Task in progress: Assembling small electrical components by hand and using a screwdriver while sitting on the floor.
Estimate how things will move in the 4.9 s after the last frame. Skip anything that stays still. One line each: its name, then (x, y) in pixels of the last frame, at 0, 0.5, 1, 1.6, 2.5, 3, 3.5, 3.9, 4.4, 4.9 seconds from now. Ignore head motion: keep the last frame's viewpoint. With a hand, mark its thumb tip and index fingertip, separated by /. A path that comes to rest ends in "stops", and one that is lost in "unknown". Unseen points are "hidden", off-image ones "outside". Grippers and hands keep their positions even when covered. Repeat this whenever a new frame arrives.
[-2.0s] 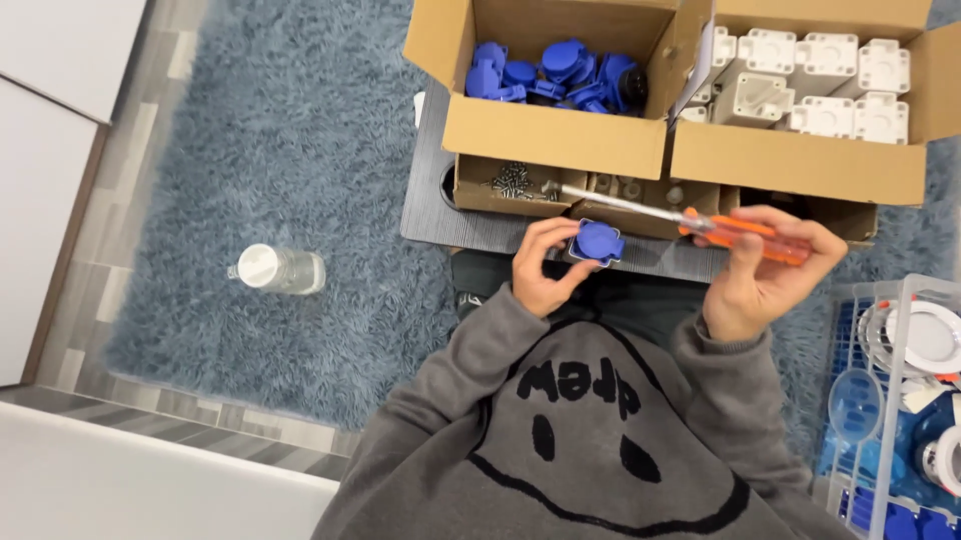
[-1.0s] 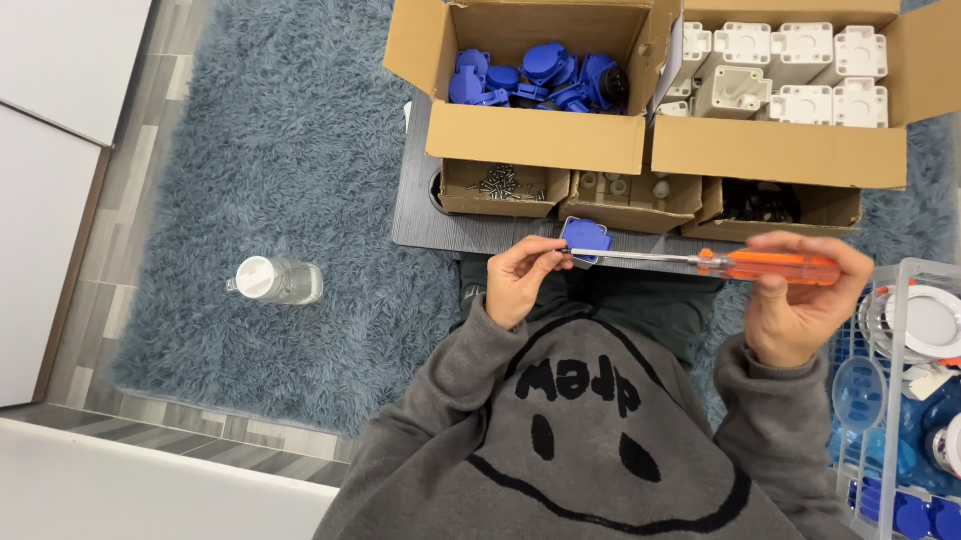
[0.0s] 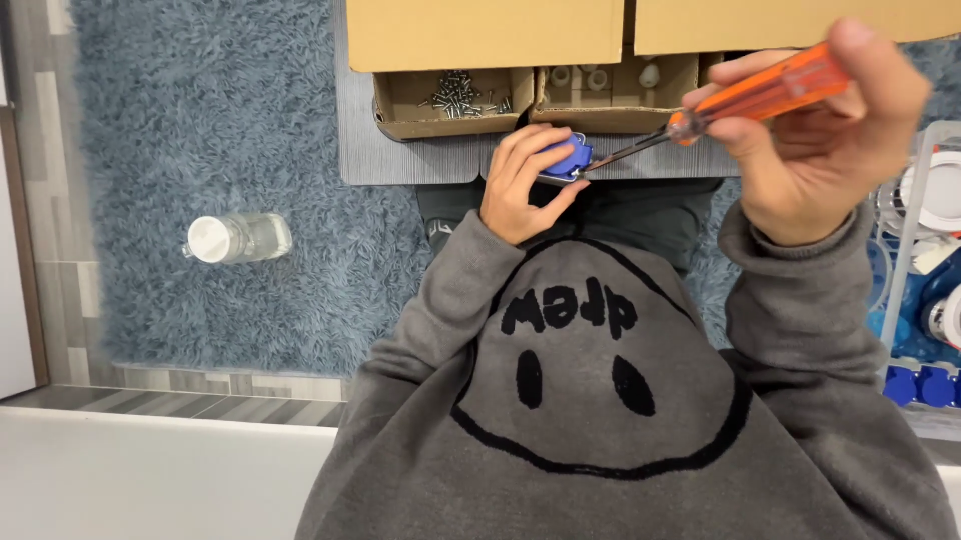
orange-handled screwdriver: (706, 116) (621, 133) (634, 118) (628, 122) (617, 132) (630, 117) (622, 124) (616, 135) (611, 137) (599, 120)
right hand: (714, 118)/(840, 40) (645, 148)/(664, 66) (583, 127)/(618, 31) (611, 120)/(618, 48) (638, 160)/(611, 71) (582, 111)/(612, 42) (606, 156)/(602, 62) (564, 126)/(585, 63) (617, 147)/(586, 80) (555, 135)/(573, 58)

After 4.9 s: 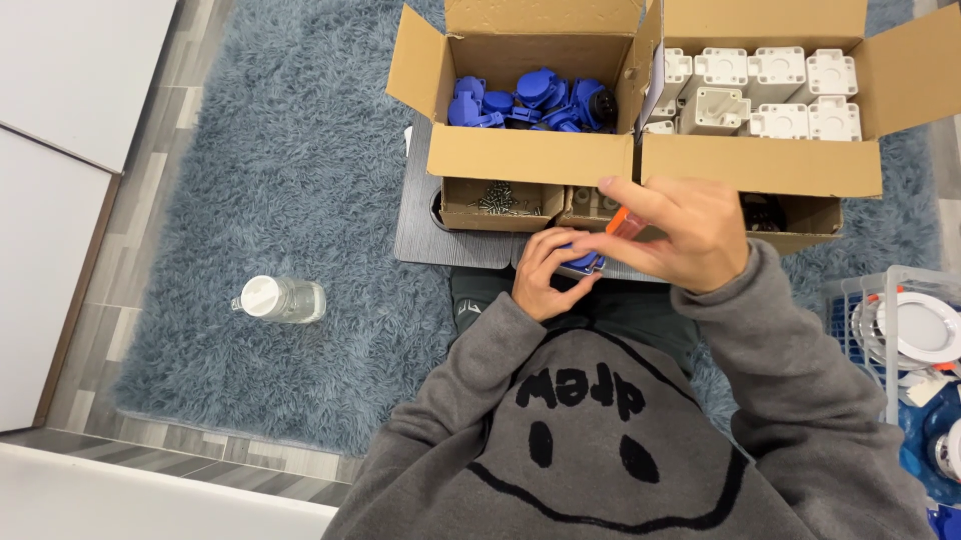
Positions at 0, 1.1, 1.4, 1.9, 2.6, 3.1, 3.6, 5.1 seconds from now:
orange-handled screwdriver: (619, 225) (629, 241) (633, 229) (630, 246) (623, 225) (630, 238) (635, 233) (626, 204)
right hand: (585, 233)/(601, 182) (655, 255)/(621, 213) (612, 235)/(622, 186) (636, 254)/(611, 223) (636, 241)/(619, 187) (597, 236)/(627, 186) (618, 245)/(656, 188) (636, 213)/(684, 201)

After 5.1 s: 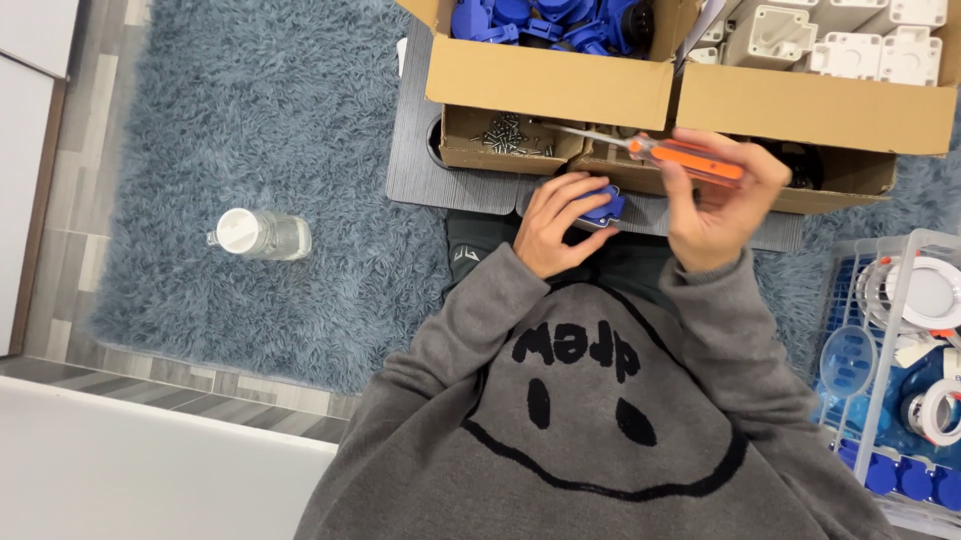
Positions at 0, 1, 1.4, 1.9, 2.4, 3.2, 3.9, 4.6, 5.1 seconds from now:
orange-handled screwdriver: (655, 150) (725, 246) (724, 253) (729, 257) (605, 261) (537, 185) (601, 195) stops
small metal screw: (535, 121) (557, 228) (560, 237) (572, 257) hidden hidden hidden hidden hidden
left hand: (616, 230)/(610, 194) (554, 234)/(557, 218) (555, 243)/(564, 231) (569, 265)/(575, 248) (609, 282)/(620, 238) (548, 194)/(511, 134) (621, 223)/(630, 152) (619, 209)/(636, 165) (608, 200)/(629, 157)
right hand: (665, 161)/(726, 150) (780, 254)/(851, 250) (772, 262)/(849, 253) (766, 261)/(853, 230) (587, 274)/(631, 223) (590, 231)/(618, 203) (586, 231)/(612, 204) stops

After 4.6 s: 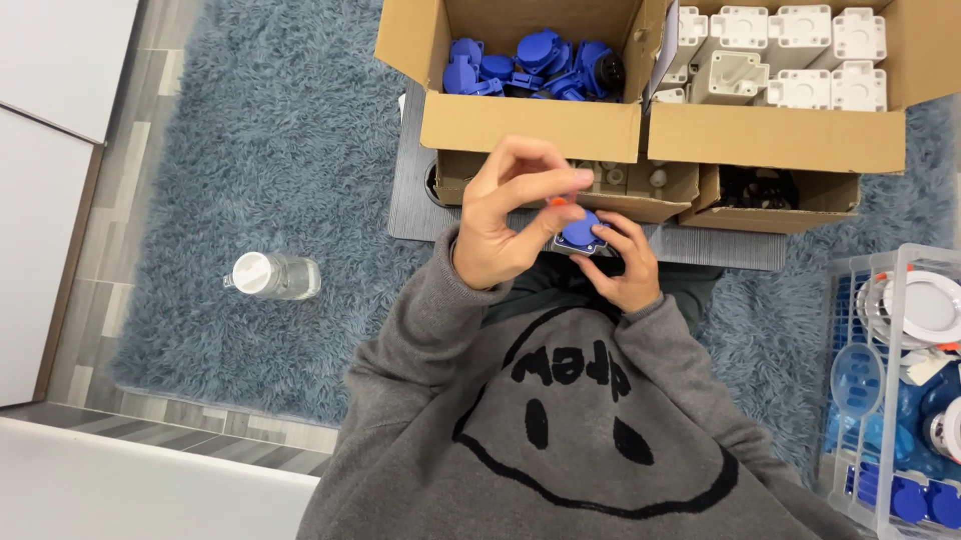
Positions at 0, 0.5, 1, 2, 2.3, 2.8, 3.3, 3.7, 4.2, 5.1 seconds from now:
left hand: (581, 209)/(590, 169) (570, 203)/(583, 163) (576, 206)/(584, 159) (552, 189)/(591, 157) (575, 199)/(587, 156) (559, 191)/(591, 158) (564, 197)/(594, 163) (569, 198)/(596, 157) (578, 210)/(591, 157) (574, 201)/(592, 156)

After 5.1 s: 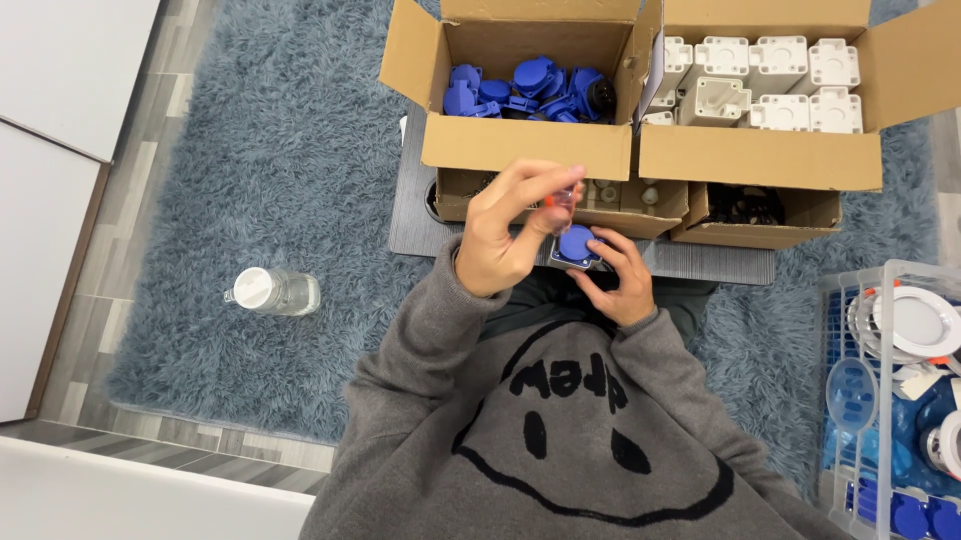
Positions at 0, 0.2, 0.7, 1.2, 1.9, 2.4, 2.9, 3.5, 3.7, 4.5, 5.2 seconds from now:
orange-handled screwdriver: (557, 204) (566, 219) (559, 209) (559, 220) (559, 221) (550, 215) (543, 206) (549, 213) (554, 202) (553, 199) (467, 165)
left hand: (570, 212)/(586, 170) (571, 219)/(587, 174) (576, 220)/(584, 176) (554, 207)/(584, 174) (550, 207)/(583, 176) (561, 222)/(563, 176) (564, 224)/(555, 166) (540, 208)/(562, 168) (564, 219)/(562, 167) (567, 217)/(559, 157) (476, 179)/(410, 126)

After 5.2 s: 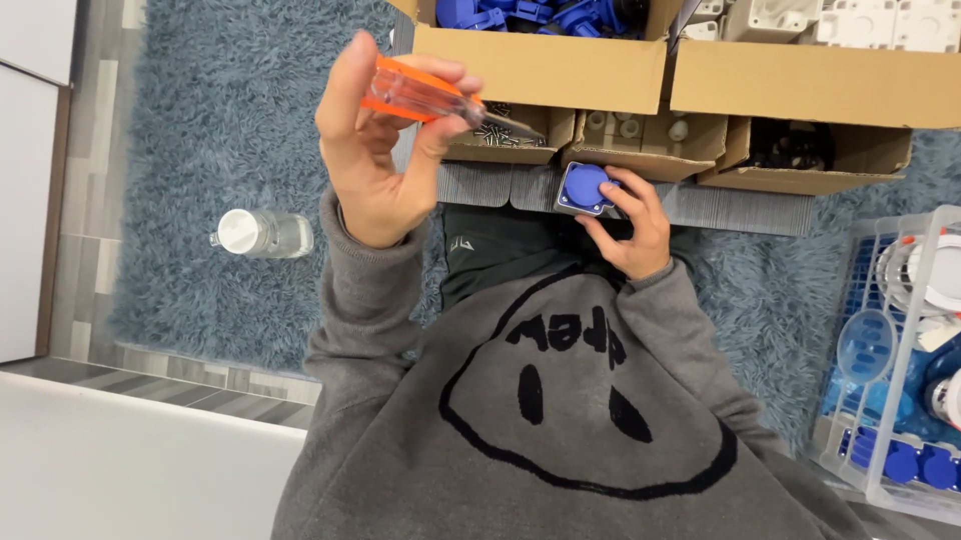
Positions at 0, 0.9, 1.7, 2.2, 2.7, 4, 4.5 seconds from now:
orange-handled screwdriver: (453, 105) (464, 105) (438, 148) (451, 223) (489, 242) (490, 230) (447, 190)
small metal screw: hidden hidden hidden (582, 201) (596, 236) (616, 231) (571, 184)
left hand: (467, 120)/(370, 52) (472, 118)/(457, 109) (448, 161)/(393, 157) (442, 243)/(346, 225) (482, 261)/(395, 223) (480, 248)/(382, 203) (430, 203)/(317, 171)
right hand: (579, 216)/(605, 184) (579, 216)/(606, 184) (579, 213)/(603, 182) (601, 232)/(625, 191) (593, 238)/(597, 221) (611, 233)/(626, 219) (565, 225)/(568, 217)

